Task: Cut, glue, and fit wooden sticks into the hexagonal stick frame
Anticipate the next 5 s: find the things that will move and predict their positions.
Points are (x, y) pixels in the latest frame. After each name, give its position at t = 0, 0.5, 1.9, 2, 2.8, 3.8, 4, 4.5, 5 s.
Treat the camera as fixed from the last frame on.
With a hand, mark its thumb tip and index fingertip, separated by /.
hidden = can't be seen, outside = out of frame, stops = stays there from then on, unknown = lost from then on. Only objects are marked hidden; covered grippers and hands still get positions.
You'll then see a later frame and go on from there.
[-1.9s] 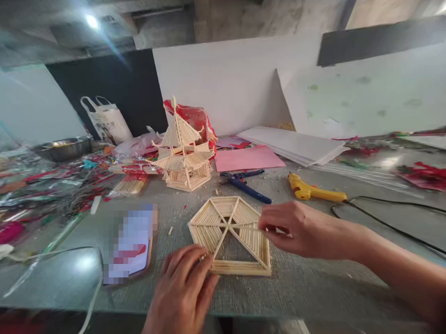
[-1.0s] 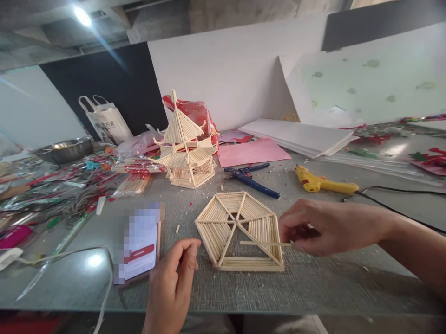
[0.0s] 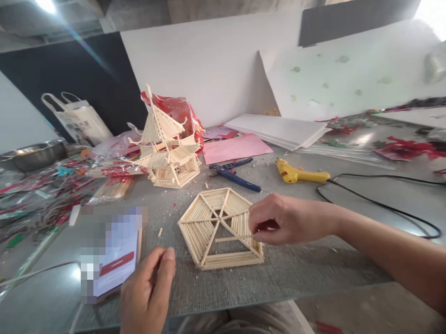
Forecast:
thin wooden stick: (236, 238) (234, 248) (240, 250) (240, 249) (240, 247) (240, 247) (240, 244) (243, 238) (243, 237)
left hand: (173, 254)/(170, 277) (180, 254)/(178, 266) (228, 238)/(233, 250) (229, 244)/(234, 257) (230, 249)/(232, 253) (230, 249)/(230, 251) (233, 247)/(229, 249) (237, 241)/(232, 246) (238, 243)/(234, 248)
right hand: (261, 235)/(267, 244) (258, 245)/(252, 254) (254, 246)/(253, 251) (257, 245)/(253, 249) (262, 244)/(262, 253) (259, 242)/(259, 248) (260, 240)/(258, 244) (262, 234)/(261, 238) (260, 229)/(260, 236)

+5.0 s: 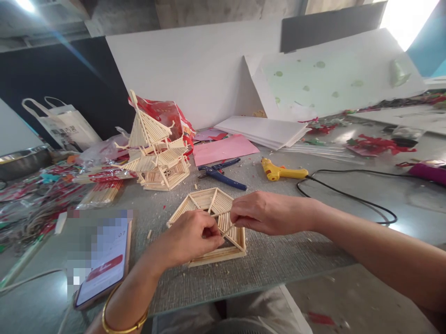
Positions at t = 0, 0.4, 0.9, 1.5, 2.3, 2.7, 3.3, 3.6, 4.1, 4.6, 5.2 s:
thin wooden stick: (225, 232) (225, 236) (223, 235) (221, 237) (221, 241) (222, 241) (222, 244) (223, 245) (224, 247) (224, 248) (230, 218)
left hand: (221, 238)/(218, 243) (219, 236)/(218, 242) (219, 242)/(216, 240) (215, 244)/(213, 245) (213, 244)/(212, 248) (214, 244)/(213, 248) (213, 247)/(214, 252) (215, 247)/(215, 252) (215, 248)/(215, 253) (213, 248)/(214, 253) (231, 221)/(236, 224)
right hand: (239, 223)/(240, 230) (243, 230)/(247, 234) (239, 231)/(239, 234) (235, 232)/(236, 237) (236, 236)/(238, 242) (238, 236)/(240, 243) (240, 241)/(240, 247) (239, 240)/(239, 246) (241, 244)/(243, 249) (243, 245)/(242, 249) (244, 223)/(239, 226)

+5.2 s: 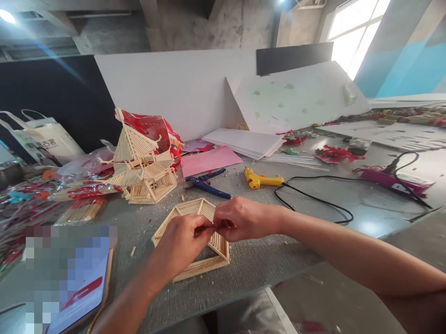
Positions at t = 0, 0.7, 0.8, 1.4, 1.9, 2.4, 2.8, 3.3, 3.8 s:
thin wooden stick: (212, 226) (212, 225) (212, 225) (193, 202) (169, 191) stops
blue-handled cutting pliers: (204, 183) (204, 183) (204, 183) (204, 183) (203, 182) (202, 198) (200, 199) (196, 201) (193, 200)
left hand: (212, 229)/(218, 232) (211, 227)/(209, 235) (211, 226)/(209, 235) (189, 207)/(189, 212) (165, 195)/(165, 201) (165, 193)/(168, 200) (167, 193)/(170, 200) (168, 193)/(168, 197) (166, 193)/(168, 195)
right hand: (226, 231)/(221, 234) (223, 227)/(216, 231) (223, 227)/(216, 230) (214, 190)/(215, 180) (209, 190)/(214, 183) (217, 210)/(216, 205) (213, 212)/(216, 209) (212, 215)/(213, 213) (207, 214)/(210, 215)

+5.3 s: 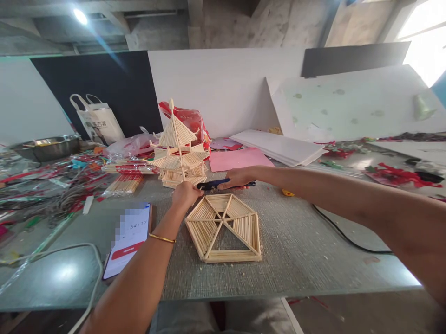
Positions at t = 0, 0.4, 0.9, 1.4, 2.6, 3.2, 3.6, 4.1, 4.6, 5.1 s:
thin wooden stick: hidden hidden hidden hidden (205, 190) (214, 180) (213, 169) (216, 172) stops
blue-handled cutting pliers: (219, 184) (219, 185) (218, 185) (220, 183) (247, 179) (251, 180) (247, 180) stops
left hand: (202, 193)/(198, 195) (203, 194)/(199, 195) (203, 194)/(199, 195) (204, 191)/(200, 192) (213, 182)/(208, 187) (213, 176)/(210, 175) (204, 175)/(205, 170) (210, 177)/(213, 173) stops
right hand: (218, 191)/(236, 189) (219, 192)/(236, 191) (219, 193)/(234, 192) (221, 192)/(240, 194) (243, 185)/(259, 200) (249, 190)/(261, 189) (248, 194)/(256, 182) (247, 191)/(256, 186) (248, 193)/(256, 190) (247, 194)/(255, 191)

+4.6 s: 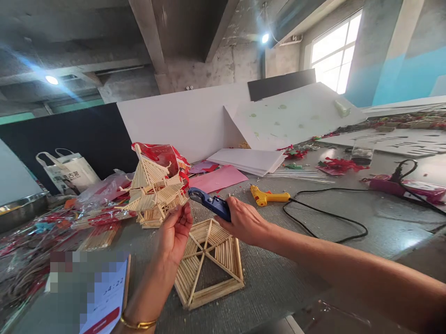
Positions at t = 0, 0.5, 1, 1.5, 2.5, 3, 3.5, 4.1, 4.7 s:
left hand: (180, 210)/(181, 204) (181, 209)/(180, 205) (183, 209)/(180, 206) (181, 207)/(178, 205) (196, 210)/(191, 204) (192, 208)/(187, 204) (193, 209)/(187, 204) (193, 208)/(188, 203) (189, 208)/(186, 202)
right hand: (218, 216)/(226, 211) (218, 217)/(226, 211) (219, 212)/(228, 220) (218, 217)/(225, 214) (219, 215)/(228, 212) (219, 215)/(228, 212) (220, 214)/(227, 210) (219, 215)/(226, 211) (219, 207)/(230, 206)

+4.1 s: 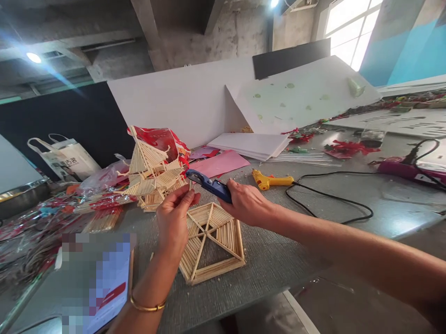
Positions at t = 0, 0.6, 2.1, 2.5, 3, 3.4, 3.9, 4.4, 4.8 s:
thin wooden stick: (190, 187) (189, 185) (219, 252) (222, 256) hidden hidden hidden (217, 238) (201, 211)
yellow hot glue gun: (267, 181) (267, 181) (267, 181) (267, 181) (267, 181) (267, 181) (267, 181) (266, 170) (266, 160)
left hand: (194, 192)/(189, 186) (191, 192)/(187, 186) (218, 250)/(223, 257) (216, 254)/(223, 262) (213, 257)/(221, 266) (214, 254)/(222, 265) (214, 256)/(222, 265) (216, 236)/(214, 239) (204, 211)/(204, 209)
right hand: (221, 199)/(229, 195) (221, 191)/(232, 190) (216, 196)/(221, 189) (216, 197)/(220, 189) (218, 201)/(222, 193) (216, 204)/(221, 195) (241, 165)/(239, 161) unknown

